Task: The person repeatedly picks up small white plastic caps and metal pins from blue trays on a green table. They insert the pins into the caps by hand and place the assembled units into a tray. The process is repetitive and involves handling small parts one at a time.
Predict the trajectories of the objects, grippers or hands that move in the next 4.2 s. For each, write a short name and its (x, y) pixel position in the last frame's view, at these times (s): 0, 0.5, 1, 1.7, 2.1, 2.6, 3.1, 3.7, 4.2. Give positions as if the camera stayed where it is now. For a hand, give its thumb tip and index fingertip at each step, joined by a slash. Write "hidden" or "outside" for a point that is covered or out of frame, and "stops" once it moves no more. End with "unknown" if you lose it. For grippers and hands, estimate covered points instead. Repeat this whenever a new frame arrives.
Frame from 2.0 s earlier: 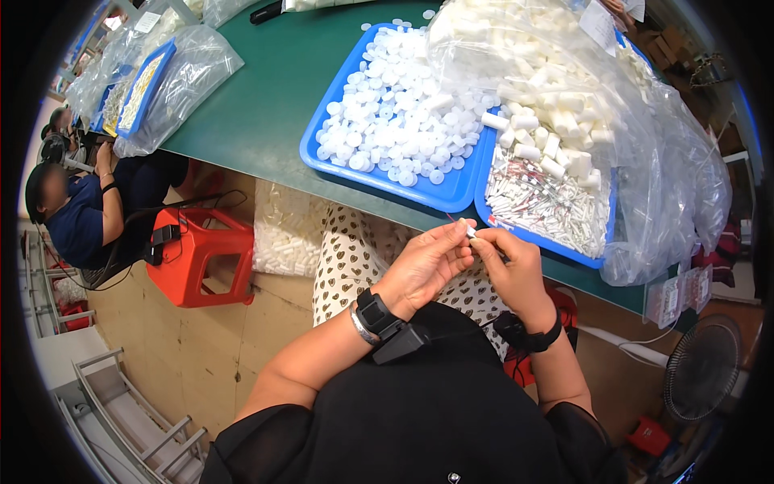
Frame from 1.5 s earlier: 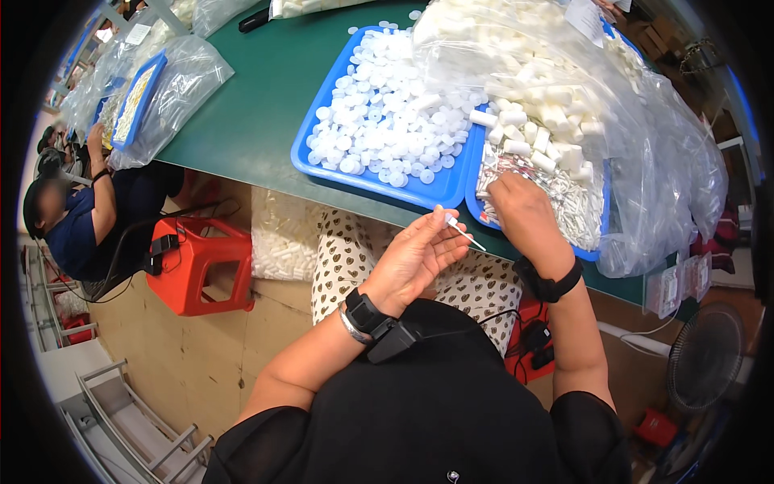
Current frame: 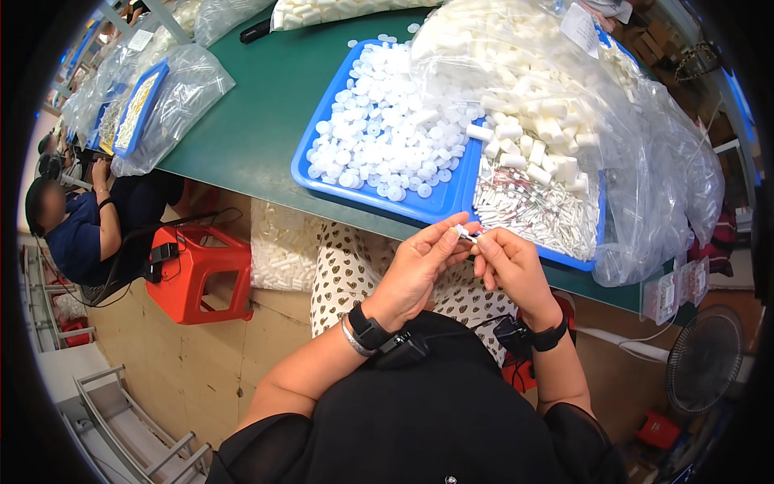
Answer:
round white plastic cap: (458, 230) (447, 234) (447, 223) (463, 244) (442, 239) (445, 249) (435, 240) (448, 249) hidden
thin white pin with wires: (469, 237) (463, 247) (464, 238) (471, 253) (475, 262) (481, 265) hidden hidden hidden
white foam cylinder: hidden hidden (491, 240) (471, 260) (459, 250) (466, 258) (460, 246) (465, 257) (453, 265)
left hand: (453, 230)/(466, 217) (437, 227)/(453, 221) (436, 216)/(455, 212) (456, 242)/(469, 232) (455, 241)/(460, 237) (460, 249)/(470, 253) (451, 237)/(456, 233) (460, 246)/(476, 223) (447, 246)/(470, 226)
right hand: (481, 243)/(474, 254) (537, 178)/(541, 178) (483, 248)/(496, 233) (483, 258)/(487, 253) (585, 201)/(585, 194) (594, 194)/(599, 178) (481, 266)/(486, 245) (455, 267)/(459, 246) (446, 271)/(454, 258)

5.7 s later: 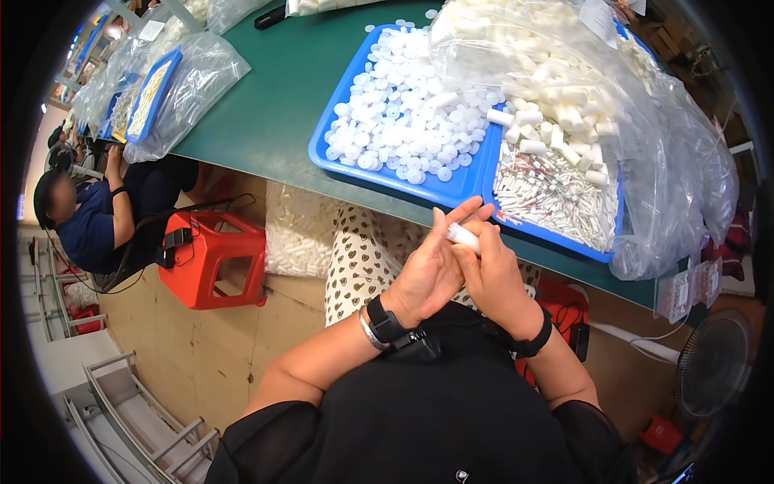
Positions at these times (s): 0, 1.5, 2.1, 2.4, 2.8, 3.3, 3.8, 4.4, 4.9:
round white plastic cap: hidden hidden hidden (486, 217) (477, 223) (478, 227) (476, 227) (473, 220) (462, 210)
thin white pin with wires: hidden hidden (567, 182) (549, 211) (530, 216) (527, 217) (488, 230) (477, 229) (481, 225)
left hand: (440, 209)/(481, 201) (466, 251)/(478, 265) (455, 182)/(452, 170) (477, 224)/(488, 202) (460, 215)/(479, 210) (465, 222)/(481, 215) (468, 225)/(483, 220) (457, 216)/(474, 218) (450, 203)/(467, 201)
right hand: (458, 247)/(466, 230) (531, 183)/(533, 180) (557, 185)/(554, 180) (545, 210)/(535, 206) (529, 215)/(522, 215) (524, 214)/(518, 214) (497, 239)/(502, 234) (488, 238)/(485, 227) (516, 201)/(515, 197)

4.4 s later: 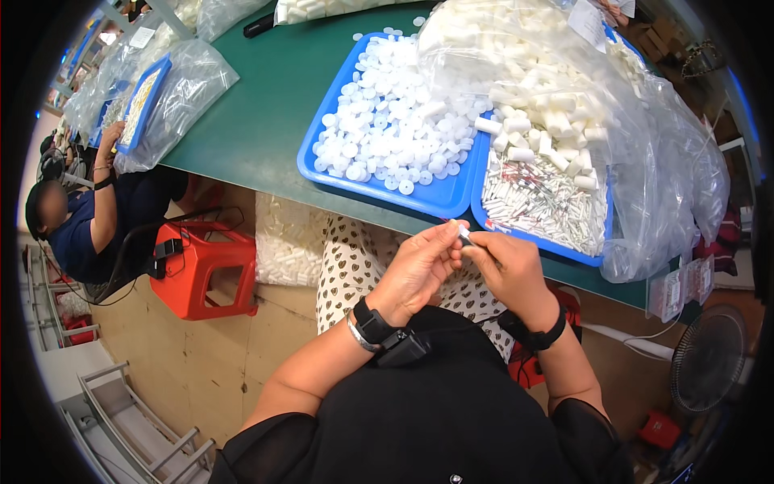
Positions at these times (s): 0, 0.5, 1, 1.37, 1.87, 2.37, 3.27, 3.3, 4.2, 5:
round white plastic cap: (462, 229) (451, 219) (441, 204) (441, 205) (461, 217) (448, 216) (465, 239) (465, 239) (445, 241) (438, 235)
thin white pin with wires: (467, 237) (470, 233) (467, 214) (467, 216) (474, 223) (470, 229) (479, 262) (479, 262) (476, 274) (477, 252)
white foam cylinder: hidden hidden hidden hidden hidden hidden (485, 251) (485, 251) (460, 257) (459, 246)
left hand: (446, 225)/(463, 226) (438, 212)/(456, 210) (430, 200)/(446, 194) (434, 201)/(447, 195) (451, 214)/(462, 202) (441, 213)/(456, 210) (457, 233)/(471, 236) (457, 234)/(472, 238) (455, 244)/(456, 239) (452, 227)/(463, 236)
right hand: (477, 246)/(474, 235) (505, 208)/(504, 204) (494, 229)/(496, 223) (496, 230)/(499, 224) (487, 230)/(486, 227) (519, 163)/(521, 152) (497, 240)/(475, 248) (497, 241)/(475, 250) (544, 216)/(540, 217) (623, 187)/(617, 171)

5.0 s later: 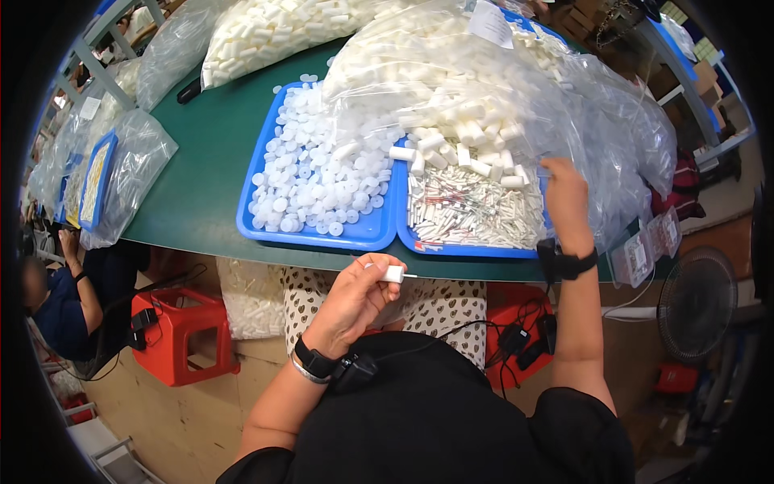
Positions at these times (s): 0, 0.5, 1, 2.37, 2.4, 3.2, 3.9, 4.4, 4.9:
round white plastic cap: (370, 269) (386, 260) (373, 265) (363, 313) (364, 316) (366, 307) (368, 300) (369, 295) hidden
thin white pin with wires: (410, 276) (428, 262) (412, 264) hidden hidden hidden hidden hidden hidden
white foam cylinder: (392, 273) (410, 261) (397, 265) (377, 311) (376, 315) (372, 316) (379, 305) (376, 299) (371, 294)
left hand: (381, 258)/(394, 264) (399, 246)/(410, 250) (384, 251)/(391, 255) (362, 296)/(387, 277) (362, 299)/(387, 280) (359, 301)/(379, 287) (352, 292)/(379, 276) (351, 284)/(381, 274) (358, 287)/(381, 290)
right hand: (552, 174)/(542, 161) (427, 273)/(432, 251) (427, 271)/(423, 249) (377, 319)/(376, 305) (378, 322)/(376, 308) (375, 322)/(372, 308) (374, 311)/(373, 297) (380, 297)/(375, 308) (373, 307)/(375, 287)

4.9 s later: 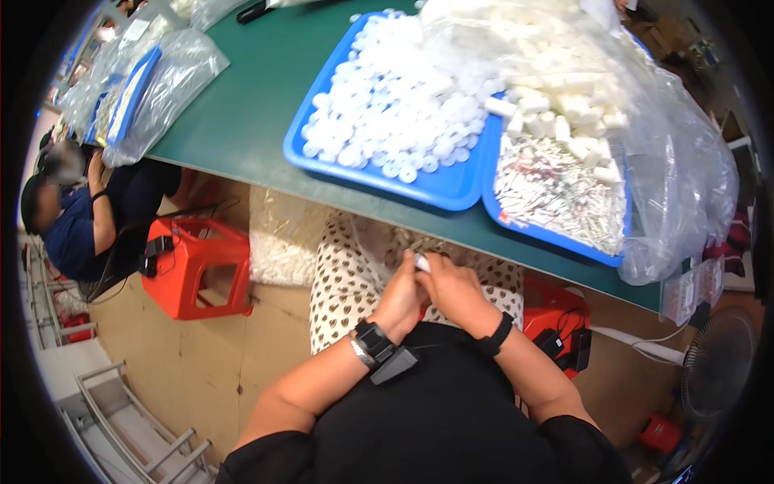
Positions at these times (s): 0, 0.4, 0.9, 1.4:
left hand: (408, 251)/(433, 260) (421, 433)/(426, 444) outside/(474, 481) outside/(499, 476)
right hand: (421, 277)/(428, 255) outside outside/(502, 457) outside/(495, 447)

